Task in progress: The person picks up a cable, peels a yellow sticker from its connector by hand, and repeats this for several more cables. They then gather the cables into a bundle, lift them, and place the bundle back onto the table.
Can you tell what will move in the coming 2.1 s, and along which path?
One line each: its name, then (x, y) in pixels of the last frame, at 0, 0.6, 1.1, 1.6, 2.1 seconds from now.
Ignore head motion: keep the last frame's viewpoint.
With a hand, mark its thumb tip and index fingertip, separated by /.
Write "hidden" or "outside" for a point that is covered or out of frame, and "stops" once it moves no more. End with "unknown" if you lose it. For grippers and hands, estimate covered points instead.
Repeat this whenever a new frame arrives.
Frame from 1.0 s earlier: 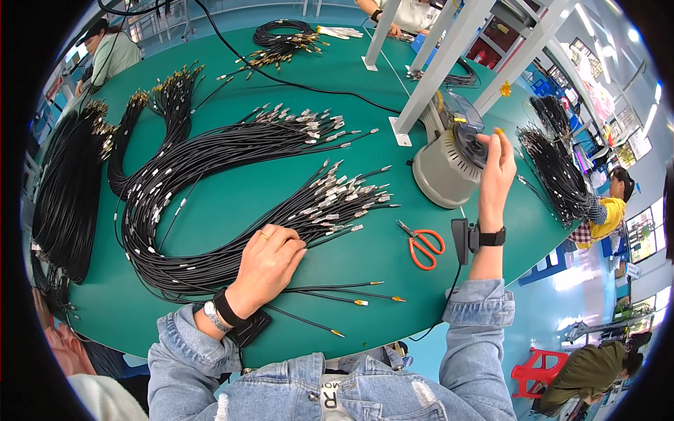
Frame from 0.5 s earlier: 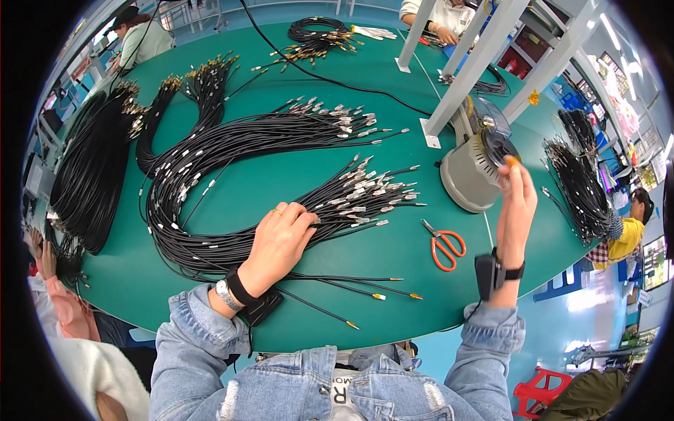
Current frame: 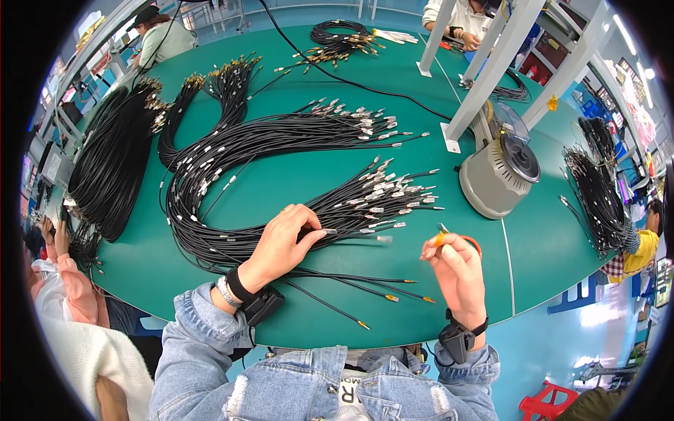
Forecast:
small yellow sticker: (439, 240) (445, 249) (424, 258) (392, 259) (389, 256)
black cable with silver connector: (353, 237) (312, 224) (372, 238) (381, 248) (381, 251)
left hand: (318, 235)/(312, 228) (301, 222)/(300, 215) (367, 243)/(368, 231) (373, 254)/(374, 248) (369, 255)/(372, 251)
right hand: (446, 248)/(436, 243) (450, 257)/(442, 253) (425, 266)/(419, 264) (389, 264)/(384, 270) (388, 264)/(381, 268)

